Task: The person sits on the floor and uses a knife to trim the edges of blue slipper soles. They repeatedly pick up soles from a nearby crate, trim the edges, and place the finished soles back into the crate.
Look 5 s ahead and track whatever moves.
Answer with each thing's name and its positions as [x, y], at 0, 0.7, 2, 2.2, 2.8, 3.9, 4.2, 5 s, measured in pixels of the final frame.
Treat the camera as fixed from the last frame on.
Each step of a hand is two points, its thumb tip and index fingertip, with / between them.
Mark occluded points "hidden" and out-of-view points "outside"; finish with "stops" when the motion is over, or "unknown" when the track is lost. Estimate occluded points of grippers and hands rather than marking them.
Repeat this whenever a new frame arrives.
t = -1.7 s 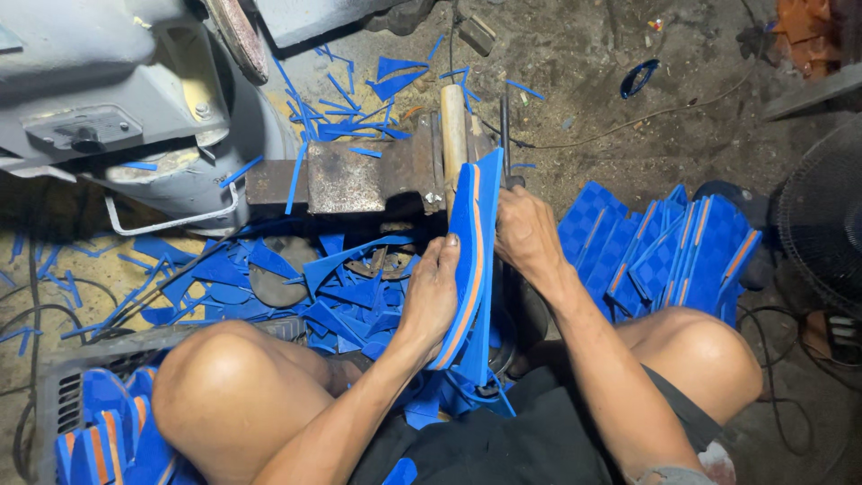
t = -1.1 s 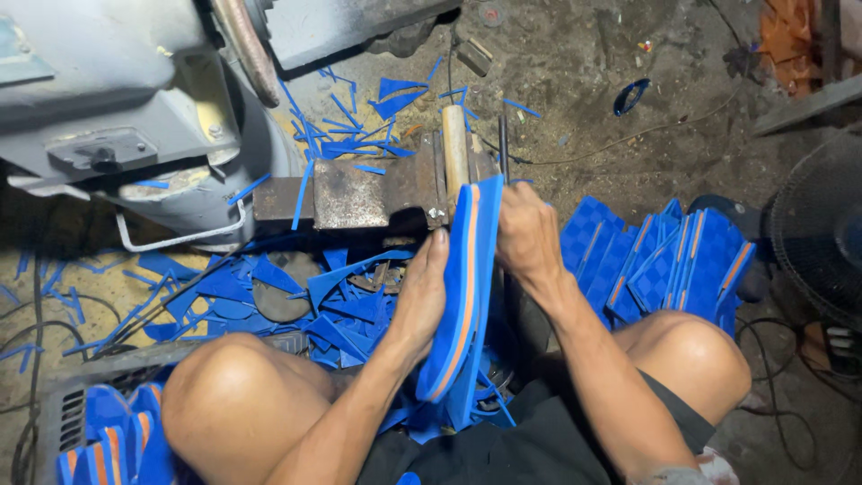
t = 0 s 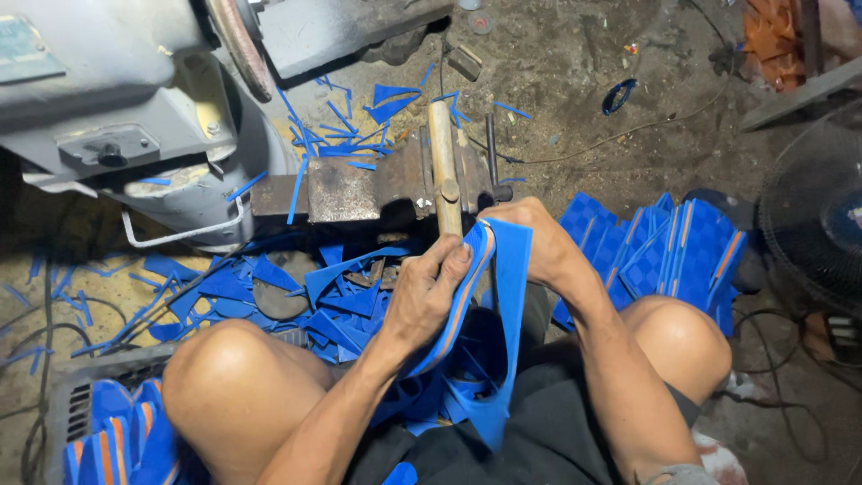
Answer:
blue slipper sole with orange stripe: [458, 299] [395, 291] [454, 230] [454, 229] [455, 229] [465, 219] [475, 216] [515, 205]
blue-handled knife: hidden [488, 235] [514, 233] [488, 217] hidden [483, 293] [488, 306] [514, 329]
left hand: [462, 247]/[464, 253] [360, 211]/[387, 210] [431, 254]/[440, 272] [428, 253]/[440, 270] [428, 252]/[444, 265] [424, 250]/[444, 259] [428, 244]/[448, 251] [439, 243]/[454, 243]
right hand: [479, 252]/[491, 242] [494, 245]/[489, 227] [502, 236]/[524, 231] [489, 219]/[491, 215] [478, 215]/[478, 214] [470, 234]/[455, 239] [468, 242]/[452, 251] [479, 273]/[478, 295]

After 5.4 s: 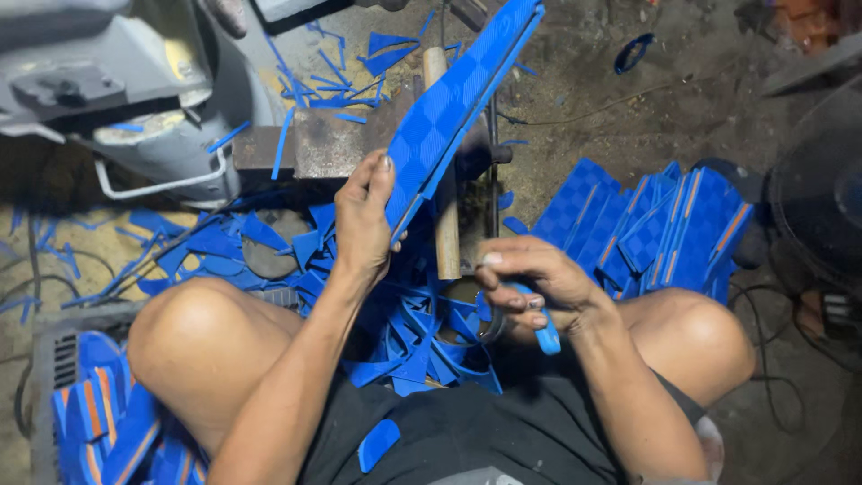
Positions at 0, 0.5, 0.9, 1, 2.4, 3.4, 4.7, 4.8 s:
blue slipper sole with orange stripe: [455, 110] [493, 143] [452, 128] [488, 170] [439, 223] [442, 226] [457, 219] [461, 218]
blue-handled knife: [537, 315] [503, 224] [556, 202] [583, 194] hidden hidden [480, 266] [481, 270]
left hand: [391, 171]/[404, 160] [423, 186]/[439, 182] [398, 185]/[422, 177] [413, 201]/[446, 207] [422, 208]/[441, 212] [422, 208]/[445, 205] [432, 200]/[454, 199] [433, 196]/[455, 194]
right hand: [494, 257]/[496, 281] [477, 202]/[477, 193] [535, 168]/[536, 140] [582, 152]/[574, 105] [480, 177]/[481, 177] [466, 180]/[465, 177] [472, 200]/[457, 203] [475, 204]/[458, 213]

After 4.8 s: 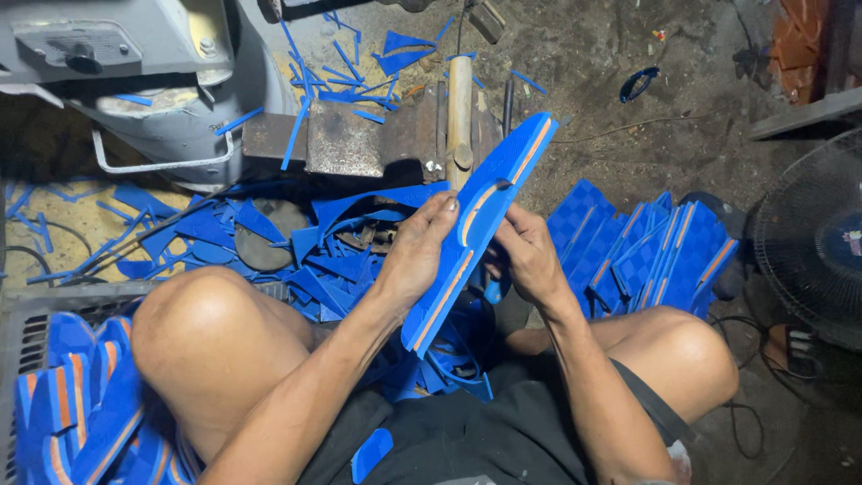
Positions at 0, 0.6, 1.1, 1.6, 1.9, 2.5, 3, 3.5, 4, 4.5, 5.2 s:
blue slipper sole with orange stripe: [478, 229] [499, 226] [516, 229] [452, 165] [475, 223] [427, 240] [447, 251] [455, 260] [460, 275] [462, 286] [428, 262]
blue-handled knife: [492, 283] [517, 330] [538, 341] [555, 331] [511, 253] [494, 228] [506, 226] [483, 225] [490, 220] [515, 209] [552, 193]
left hand: [453, 205]/[473, 204] [471, 210]/[486, 204] [484, 217]/[490, 200] [408, 161]/[418, 145] [464, 194]/[461, 178] [416, 171]/[426, 161] [439, 179]/[453, 174] [447, 187]/[462, 178] [456, 197]/[468, 191] [463, 207]/[473, 198] [421, 180]/[462, 199]
right hand: [492, 216]/[474, 223] [488, 264]/[481, 277] [499, 282]/[495, 300] [520, 273]/[513, 292] [486, 251]/[494, 233] [485, 235]/[493, 228] [499, 235]/[500, 201] [477, 232]/[481, 207] [487, 221]/[492, 202] [487, 203]/[503, 190] [546, 166]/[516, 157]

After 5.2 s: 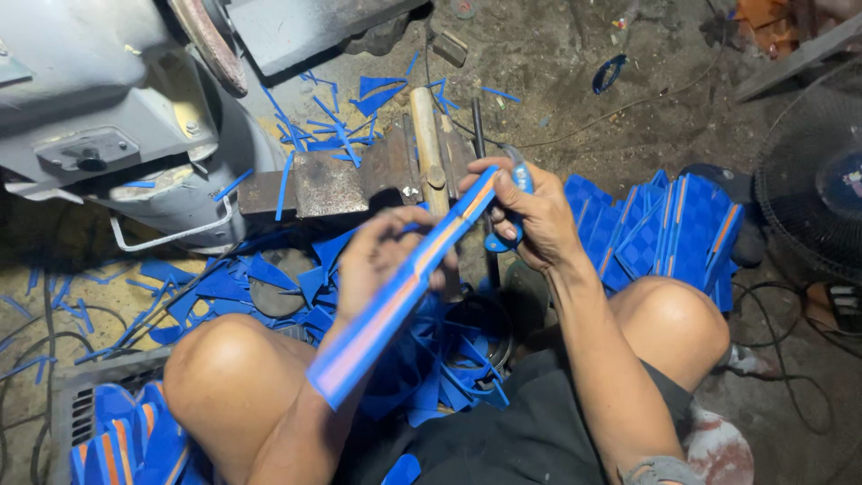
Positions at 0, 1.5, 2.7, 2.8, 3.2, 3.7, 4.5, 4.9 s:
blue slipper sole with orange stripe: [411, 280] [367, 177] [418, 198] [413, 211] [434, 239] [431, 242] [454, 274] [466, 292]
blue-handled knife: [515, 195] hidden [476, 261] [488, 259] [470, 263] [459, 258] hidden hidden
left hand: [388, 208]/[430, 218] [355, 179]/[367, 165] [395, 187]/[401, 184] [388, 188]/[402, 178] [417, 199]/[434, 193] [413, 203]/[415, 186] [437, 220]/[447, 203] [453, 237]/[460, 221]
right hand: [500, 173]/[476, 169] [446, 291]/[436, 265] [446, 262]/[436, 256] [453, 259]/[439, 251] [467, 266]/[461, 231] [463, 264]/[456, 239] [461, 225]/[481, 222] [474, 201]/[495, 194]

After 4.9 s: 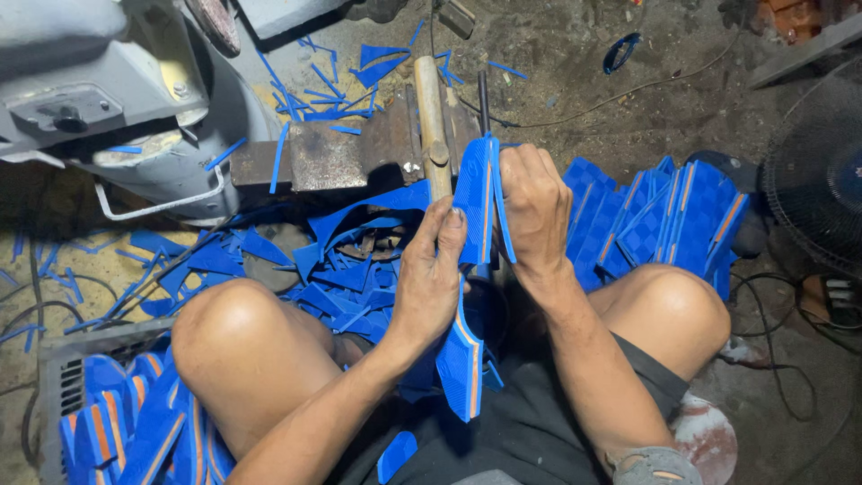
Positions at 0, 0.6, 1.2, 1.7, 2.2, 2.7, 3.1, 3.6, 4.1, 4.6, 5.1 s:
blue slipper sole with orange stripe: [467, 273] [428, 280] [354, 144] [354, 152] [387, 168] [428, 191] [413, 166] [10, 457] hidden hidden hidden
blue-handled knife: hidden [529, 163] [450, 281] [441, 288] [462, 258] [483, 229] [499, 207] [507, 188] [658, 184] [762, 239] [753, 236]
blue checkered rectangular sole blank: [587, 197] [587, 197] [587, 197] [587, 197] [587, 197] [587, 197] [587, 197] [587, 197] [587, 197] [587, 197] [639, 146]
left hand: [456, 215]/[464, 199] [436, 207]/[456, 220] [323, 155]/[339, 140] [314, 159]/[332, 147] [355, 170]/[370, 160] [407, 187]/[434, 196] [382, 170]/[400, 160] outside [200, 422]/[136, 411] [546, 229]/[536, 212] [556, 219]/[555, 213]
right hand: [479, 178]/[502, 172] [509, 161]/[483, 155] [427, 281]/[428, 261] [449, 286]/[435, 262] [426, 267]/[435, 250] [454, 206]/[457, 196] [488, 214]/[474, 204] [492, 203]/[476, 200] [623, 186]/[608, 178] [717, 230]/[713, 223] [708, 223]/[701, 225]

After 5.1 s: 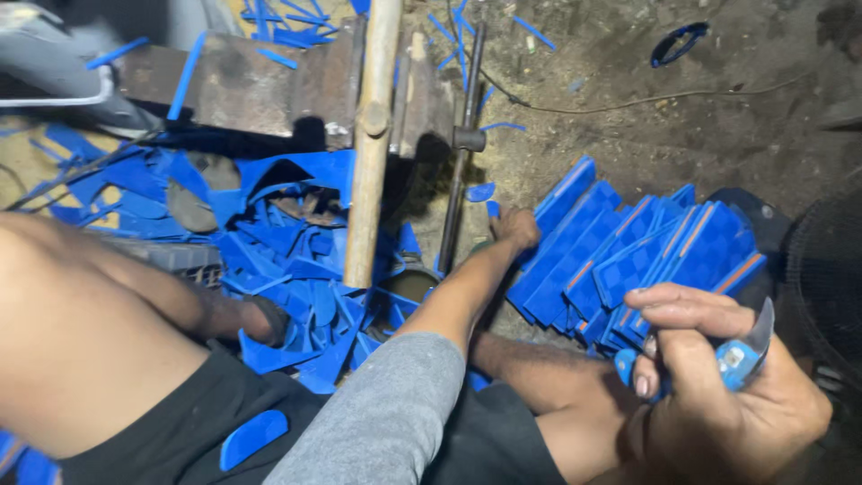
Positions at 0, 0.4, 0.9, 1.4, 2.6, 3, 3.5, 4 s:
blue-handled knife: [727, 361] [683, 283] [365, 317] [406, 231] [399, 247] [403, 246] [415, 231] [437, 226]
blue checkered rectangular sole blank: [555, 209] [534, 164] [350, 106] [282, 105] [328, 127] [328, 134] [321, 126] [324, 144]
left hand: [535, 229]/[537, 220] [521, 209]/[512, 194] [243, 81]/[323, 97] [220, 54]/[279, 59] [260, 86]/[321, 100] [252, 86]/[306, 98] [253, 82]/[316, 89] [263, 96]/[319, 118]
right hand: [675, 318]/[662, 321] [647, 252]/[650, 231] [363, 222]/[347, 199] [373, 199]/[367, 182] [322, 231]/[306, 219] [320, 237]/[301, 215] [320, 259]/[311, 231] [334, 225]/[329, 198]

